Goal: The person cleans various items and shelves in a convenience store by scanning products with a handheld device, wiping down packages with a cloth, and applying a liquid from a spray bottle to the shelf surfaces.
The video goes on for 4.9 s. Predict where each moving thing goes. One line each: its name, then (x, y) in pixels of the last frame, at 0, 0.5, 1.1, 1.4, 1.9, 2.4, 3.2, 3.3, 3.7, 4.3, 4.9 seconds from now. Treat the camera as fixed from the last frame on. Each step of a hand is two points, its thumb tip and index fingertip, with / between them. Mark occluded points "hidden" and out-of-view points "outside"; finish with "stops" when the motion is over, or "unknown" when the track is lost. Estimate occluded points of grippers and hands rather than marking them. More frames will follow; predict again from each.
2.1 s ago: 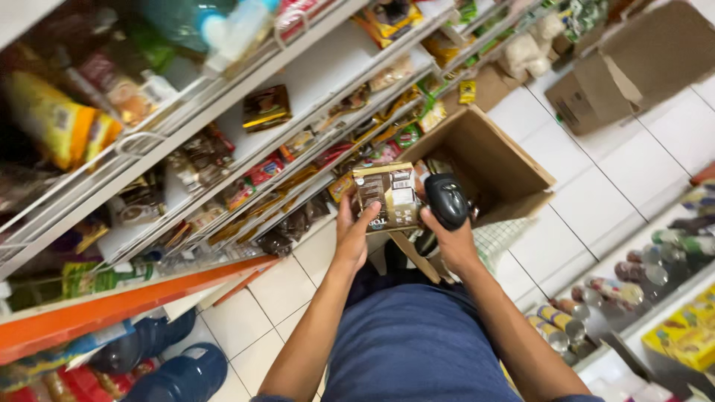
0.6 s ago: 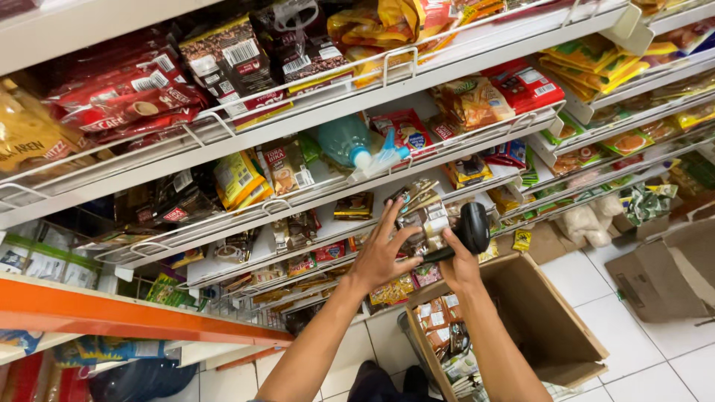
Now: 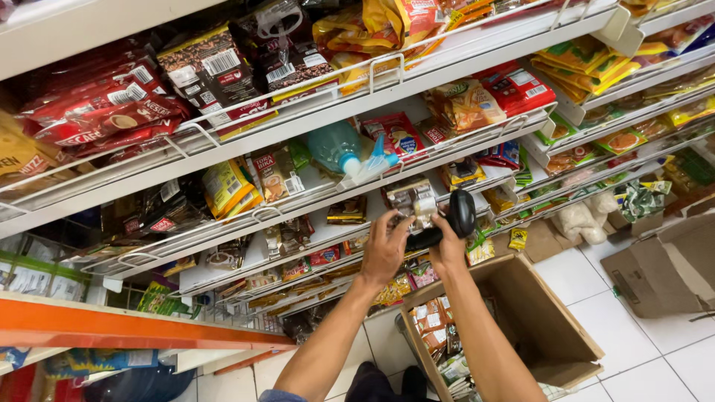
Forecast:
black barcode scanner: (459, 214) (452, 204) (543, 363) outside outside outside outside outside outside outside outside
green and white checkered cloth: outside outside outside outside outside (435, 395) outside outside outside outside outside
dark brown sachet bundle: hidden hidden hidden (496, 363) (496, 363) (496, 363) (496, 363) (496, 363) (496, 363) (508, 366) (503, 342)
left hand: (408, 236)/(410, 221) (404, 220)/(407, 207) (447, 361)/(445, 345) (476, 387)/(479, 364) outside (436, 367)/(457, 376) (476, 364)/(476, 364) (486, 371)/(486, 371) (523, 378)/(520, 366) (540, 362)/(544, 361) (511, 339)/(511, 327)
right hand: (435, 217)/(441, 207) (426, 207)/(432, 208) (515, 366)/(528, 369) outside outside outside outside outside outside outside outside

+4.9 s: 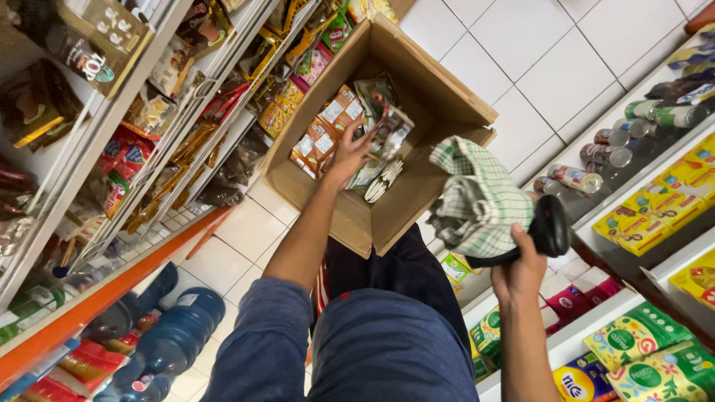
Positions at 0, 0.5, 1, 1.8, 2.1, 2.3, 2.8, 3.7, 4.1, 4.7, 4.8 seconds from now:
black barcode scanner: (547, 228) (512, 237) (527, 219) (304, 298) (240, 321) (264, 304) (335, 270) (345, 283) (352, 259) (338, 276) (319, 277)
green and white checkered cloth: (478, 201) (456, 210) (461, 201) (333, 232) (298, 253) (287, 222) (300, 245) (317, 271) (424, 238) (330, 269) (356, 252)
yellow Good Day sachet bundle: (383, 182) (390, 167) (393, 169) (350, 195) (335, 172) (325, 199) (313, 206) (312, 218) (317, 211) (329, 209) (328, 206)
left hand: (370, 144)/(369, 128) (391, 170)/(384, 163) (372, 161)/(375, 160) (279, 240)/(300, 225) (249, 254)/(270, 234) (229, 262)/(251, 242) (197, 259)/(226, 233) (246, 263)/(282, 259) (252, 264)/(292, 249) (252, 273)/(268, 247) (243, 274)/(256, 243)
right hand: (514, 229)/(529, 207) (479, 243)/(495, 221) (479, 234)/(505, 201) (301, 295)/(305, 284) (246, 320)/(250, 307) (254, 303)/(255, 295) (294, 277)/(309, 264) (327, 290)/(346, 281) (358, 276)/(366, 262) (313, 288)/(325, 280) (295, 293)/(303, 280)

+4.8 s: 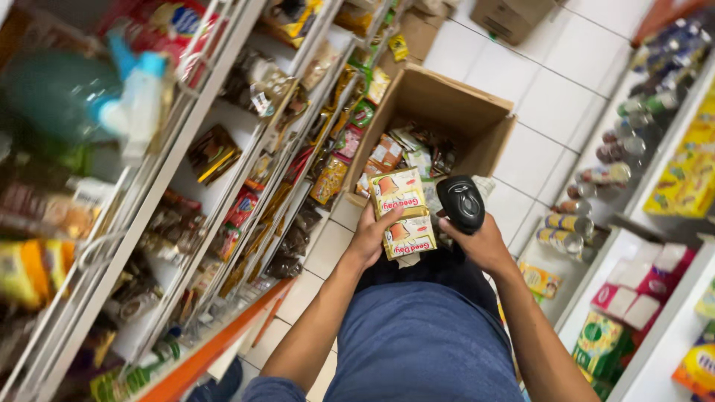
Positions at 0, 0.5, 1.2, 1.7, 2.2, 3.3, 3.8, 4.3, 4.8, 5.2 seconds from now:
black barcode scanner: (460, 204) (435, 180) (450, 164) (429, 159) (387, 169) (285, 146) (325, 113) (463, 5) outside (270, 13)
green and white checkered cloth: (475, 195) (448, 219) stops
yellow Good Day sachet bundle: (402, 213) (389, 201) (374, 205) (391, 189) (337, 218) (168, 208) (183, 117) outside (239, 34) (171, 12)
blue spray bottle: (76, 100) (76, 100) (76, 100) (76, 100) (76, 100) (76, 100) (76, 100) (76, 100) (76, 100) (106, 113)
left hand: (399, 207)/(398, 189) (382, 205)/(370, 187) (352, 230)/(376, 186) (374, 205)/(352, 187) (315, 258)/(297, 237) outside (123, 381)/outside (169, 272)/(138, 248) (160, 175)/(95, 160) (127, 171)/(88, 163)
right hand: (442, 224)/(442, 216) (416, 221)/(411, 195) (442, 204)/(437, 197) (416, 212)/(406, 184) (363, 227)/(356, 206) (189, 285)/(185, 249) (223, 243)/(181, 265) (370, 67)/(388, 50) (271, 48)/(282, 26) (217, 66)/(213, 30)

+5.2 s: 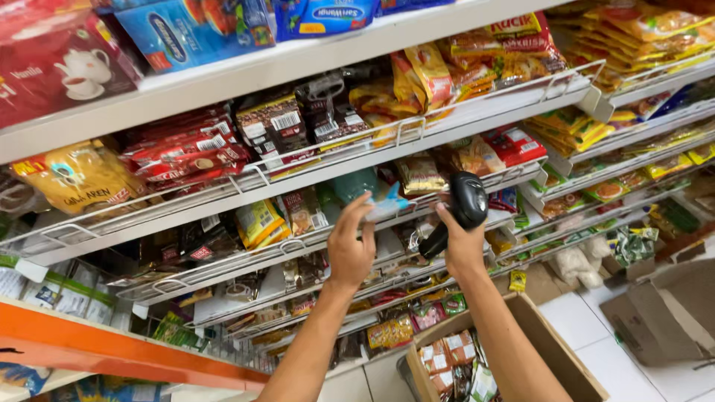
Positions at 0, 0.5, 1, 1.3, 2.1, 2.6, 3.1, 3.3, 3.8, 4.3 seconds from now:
black barcode scanner: (467, 201) (465, 296) (454, 379) (454, 379) (454, 379) (454, 379) (454, 379) hidden hidden hidden
blue spray bottle: (360, 188) (365, 239) (422, 356) (377, 324) (345, 351) (333, 373) (273, 380) (220, 385) outside (16, 281)
khaki folded cloth: hidden (378, 201) (378, 201) (378, 201) (404, 268) (380, 284) (323, 305) (253, 300) outside outside
left hand: (374, 220)/(371, 207) (373, 305)/(361, 295) (405, 343)/(396, 332) (356, 304)/(350, 289) (349, 305)/(362, 292) (348, 320)/(351, 325) (252, 365)/(271, 334) (172, 357)/(200, 329) outside outside
right hand: (442, 209)/(451, 195) (450, 309)/(452, 310) (460, 335)/(463, 324) (397, 252)/(398, 226) (428, 271)/(425, 254) (397, 294)/(399, 268) (328, 277)/(318, 272) (250, 291)/(245, 274) outside outside

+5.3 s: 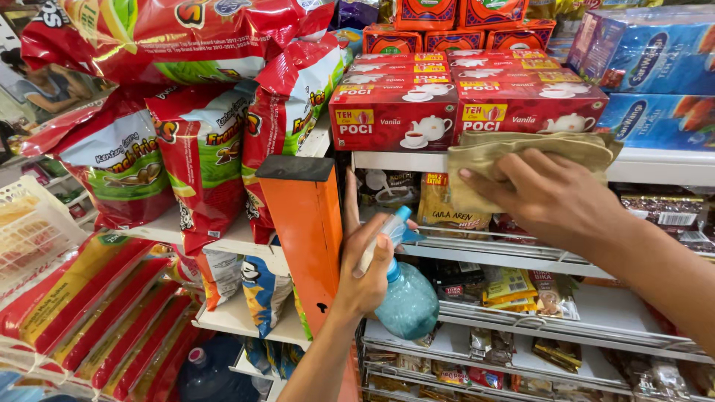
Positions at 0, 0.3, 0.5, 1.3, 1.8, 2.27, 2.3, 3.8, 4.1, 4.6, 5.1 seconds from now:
blue spray bottle: (402, 293) (406, 286) (417, 292) (459, 292) (539, 301) (600, 304) (599, 304) (685, 298) (705, 293) outside outside
khaki folded cloth: (525, 165) (443, 166) (476, 162) (618, 161) (677, 175) (692, 185) (713, 188) outside outside outside outside
left hand: (387, 233)/(413, 227) (401, 233)/(405, 215) (435, 237)/(421, 217) (474, 234)/(468, 220) (556, 245)/(551, 228) (621, 247)/(616, 224) (622, 247)/(616, 225) outside outside outside outside
right hand: (503, 195)/(463, 174) (423, 199)/(390, 167) (463, 195)/(423, 171) (587, 188)/(548, 179) (659, 201)/(618, 187) (680, 203)/(644, 185) (698, 202)/(658, 187) outside outside outside outside

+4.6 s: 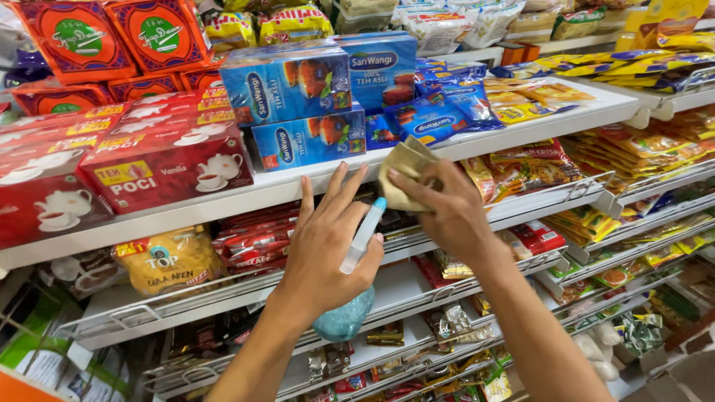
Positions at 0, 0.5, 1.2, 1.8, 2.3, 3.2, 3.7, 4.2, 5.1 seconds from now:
blue spray bottle: (344, 304) (372, 292) (435, 271) (465, 267) (438, 290) (494, 255) (518, 238) (528, 235) (546, 230)
khaki folded cloth: (413, 173) (437, 162) (563, 135) (565, 197) (478, 239) (552, 135) (611, 120) (644, 116) (658, 115)
blue SariWangi tea pouch: (429, 119) (437, 107) (454, 106) stops
left hand: (377, 241)/(370, 222) (402, 233)/(396, 215) (469, 216)/(460, 201) (496, 232)/(494, 214) (467, 245)/(457, 228) (524, 203)/(514, 184) (553, 192)/(545, 169) (567, 188)/(555, 170) (583, 189)/(573, 171)
right hand: (416, 202)/(395, 175) (443, 196)/(421, 165) (549, 159)/(548, 126) (558, 185)/(561, 176) (475, 216)/(479, 179) (554, 159)/(546, 133) (589, 143)/(607, 111) (629, 131)/(634, 112) (643, 118)/(646, 116)

